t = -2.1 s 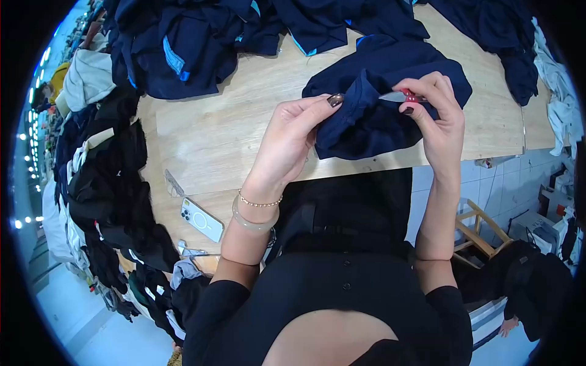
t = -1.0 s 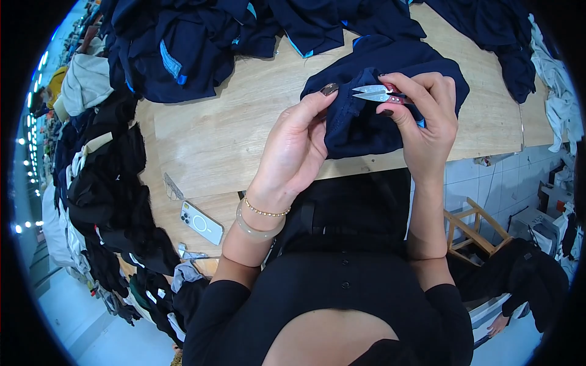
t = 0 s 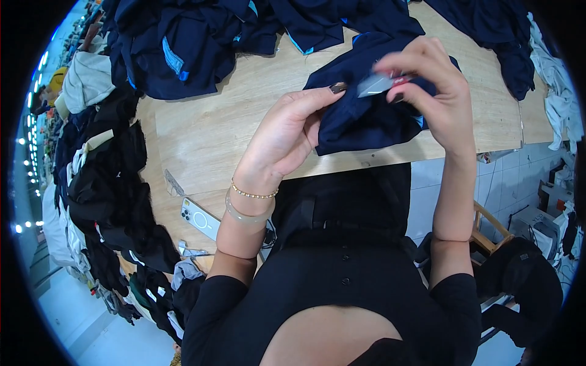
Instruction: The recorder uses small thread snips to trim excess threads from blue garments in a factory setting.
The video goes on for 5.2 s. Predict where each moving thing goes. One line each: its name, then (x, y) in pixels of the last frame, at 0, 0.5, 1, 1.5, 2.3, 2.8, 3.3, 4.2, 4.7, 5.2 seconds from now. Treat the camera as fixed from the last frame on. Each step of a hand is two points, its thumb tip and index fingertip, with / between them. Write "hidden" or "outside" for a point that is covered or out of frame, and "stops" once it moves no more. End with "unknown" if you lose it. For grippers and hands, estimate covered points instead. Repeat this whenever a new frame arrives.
red-handled thread snips: (388, 83) (391, 92) (480, 105) (372, 138) (499, 92) (482, 118) (439, 113) (445, 120) (442, 115) (438, 117)
navy shorts with blue stripes: (380, 91) (388, 87) (366, 94) (370, 94) (379, 94) (384, 91) (389, 92) (392, 92) (396, 82) (393, 87)
left hand: (334, 93)/(347, 96) (327, 85)/(339, 74) (246, 96)/(251, 90) (264, 99)/(264, 90) (257, 93)/(261, 83) (418, 173)/(436, 159) (348, 91)/(345, 77) (357, 120)/(356, 103) (368, 122)/(368, 105) (357, 110)/(355, 110)
right hand: (390, 92)/(382, 70) (380, 100)/(394, 82) (463, 90)/(456, 98) (358, 147)/(373, 124) (477, 92)/(483, 78) (468, 106)/(459, 107) (420, 109)/(422, 110) (426, 116)/(427, 118) (424, 111)/(428, 112) (422, 115)/(426, 118)

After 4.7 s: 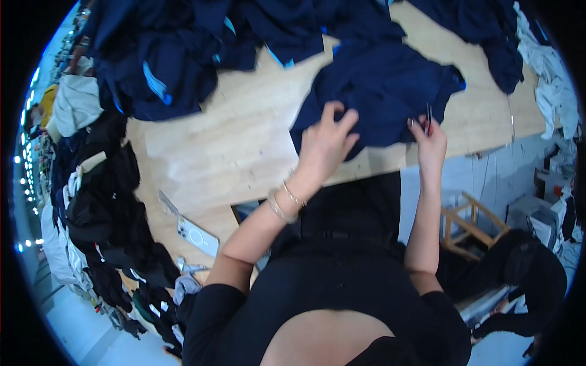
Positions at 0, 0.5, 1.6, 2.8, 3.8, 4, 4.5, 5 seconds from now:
red-handled thread snips: (428, 123) (425, 125) (429, 128) outside (502, 38) (441, 58) (443, 127) (453, 129)
navy shorts with blue stripes: (380, 95) (377, 100) (381, 104) (368, 110) (358, 111) (329, 111) (330, 111) (335, 115)
left hand: (354, 137)/(353, 121) (342, 127)/(340, 126) (344, 117)/(344, 117) (294, 141)/(296, 138) (191, 149)/(197, 147) (197, 148)/(198, 142) (234, 173)/(226, 174) (270, 198)/(259, 204)
right hand: (411, 121)/(414, 121) (409, 124)/(413, 127) (412, 126)/(415, 129) (339, 10)/outside (495, 32)/(488, 29) (431, 54)/(427, 48) (424, 123)/(431, 124) (440, 129)/(446, 128)

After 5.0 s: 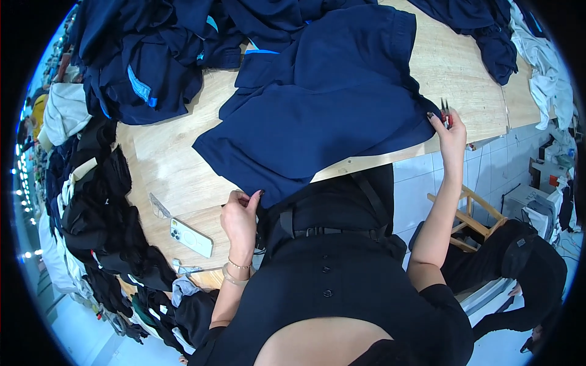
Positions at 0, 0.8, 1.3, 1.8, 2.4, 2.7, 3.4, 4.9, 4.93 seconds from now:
red-handled thread snips: (446, 116) (453, 118) (457, 90) (458, 56) (423, 63) (415, 72) (425, 89) (410, 116) (411, 116)
navy shorts with blue stripes: (320, 105) (328, 108) (335, 122) (311, 97) (298, 104) (300, 103) (313, 98) stops
left hand: (258, 194)/(248, 200) (241, 199)/(243, 197) (85, 200)/(87, 183) (138, 131)/(146, 122) (155, 120)/(160, 112) (208, 105)/(206, 94) (387, 112)/(393, 97) (379, 93)/(380, 92) (379, 93)/(380, 92)
right hand: (432, 116)/(438, 116) (441, 111)/(441, 104) (525, 85)/(522, 80) (438, 48)/(431, 48) (409, 60)/(402, 66) (399, 77)/(398, 78) (409, 87)/(403, 82) (405, 120)/(417, 117) (406, 119)/(418, 117)

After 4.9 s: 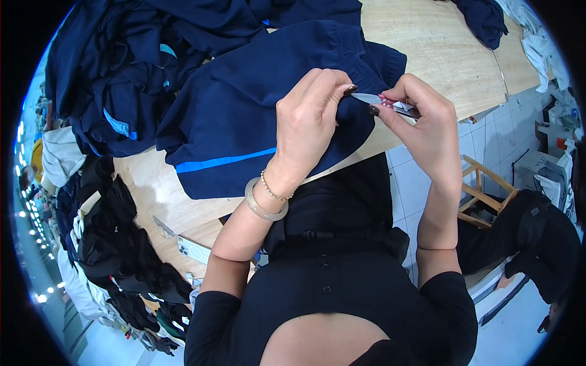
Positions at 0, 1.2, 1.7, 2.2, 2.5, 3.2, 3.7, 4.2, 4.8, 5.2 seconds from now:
red-handled thread snips: (385, 102) (415, 67) (384, 67) (429, 63) (426, 67) (423, 64) (427, 66) (426, 57) (446, 39) (274, 104)
navy shorts with blue stripes: (273, 110) (276, 109) (271, 111) (293, 105) (290, 106) (293, 106) (285, 109) (285, 111) (284, 106) (271, 119)
left hand: (343, 83)/(344, 82) (369, 181)/(373, 159) (290, 148)/(269, 114) unknown
right hand: (380, 106)/(393, 102) (407, 71)/(406, 69) (368, 77)/(380, 73) (414, 61)/(410, 61) (410, 63)/(407, 65) (407, 61)/(406, 65) (411, 68)/(409, 64) (410, 60)/(408, 58) (428, 37)/(431, 34) (249, 120)/(235, 97)

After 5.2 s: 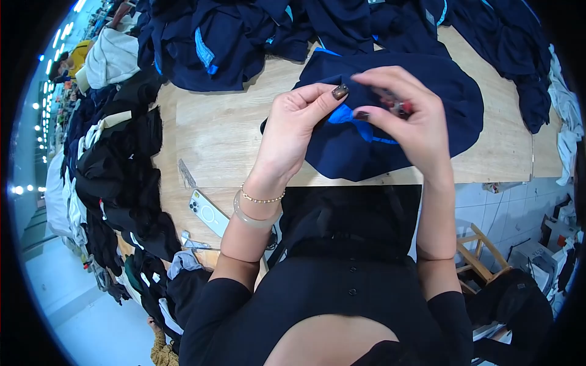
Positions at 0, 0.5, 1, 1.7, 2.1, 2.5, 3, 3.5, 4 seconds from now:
red-handled thread snips: (396, 104) (524, 112) (524, 130) (482, 143) (377, 132) (391, 111) (415, 96) (540, 88) (412, 135)
navy shorts with blue stripes: (385, 114) (395, 110) (403, 111) (395, 113) (391, 106) (389, 105) (386, 105) (391, 80) (384, 96)
left hand: (337, 95)/(346, 91) (316, 128)/(311, 119) (337, 105)/(336, 77) (307, 111)/(315, 111) (333, 113)/(334, 103) (361, 142)/(366, 129) (373, 126)/(347, 107) (230, 17)/outside (344, 124)/(372, 131)
right hand: (368, 106)/(367, 83) (510, 97)/(508, 93) (508, 122)/(508, 113) (473, 146)/(470, 138) (372, 130)/(377, 115) (385, 108)/(387, 99) (407, 90)/(408, 80) (500, 64)/(495, 49) (390, 126)/(393, 119)

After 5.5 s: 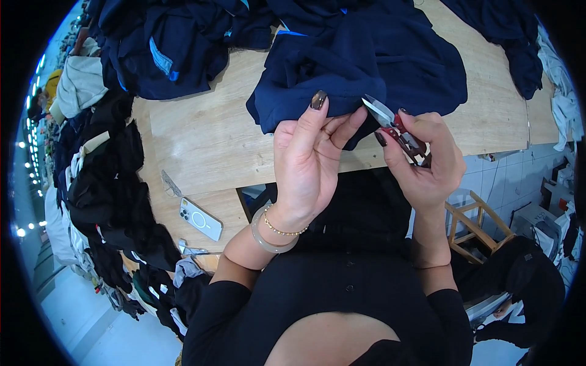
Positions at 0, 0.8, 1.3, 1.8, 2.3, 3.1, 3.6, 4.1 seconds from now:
red-handled thread snips: (396, 129) (423, 100) (412, 120) (436, 95) (419, 79) (440, 69) (390, 124) (387, 121)
left hand: (313, 100)/(341, 99) (309, 101)/(337, 99) (308, 99)/(341, 104) (311, 88)/(336, 98) (324, 78)/(340, 77) (303, 80)/(320, 77) (299, 83)/(322, 74) (301, 84)/(321, 74)
right hand: (383, 133)/(405, 122) (419, 119)/(425, 96) (403, 130)/(407, 115) (440, 107)/(428, 86) (422, 96)/(414, 62) (443, 86)/(427, 60) (390, 139)/(383, 90) (386, 135)/(383, 88)

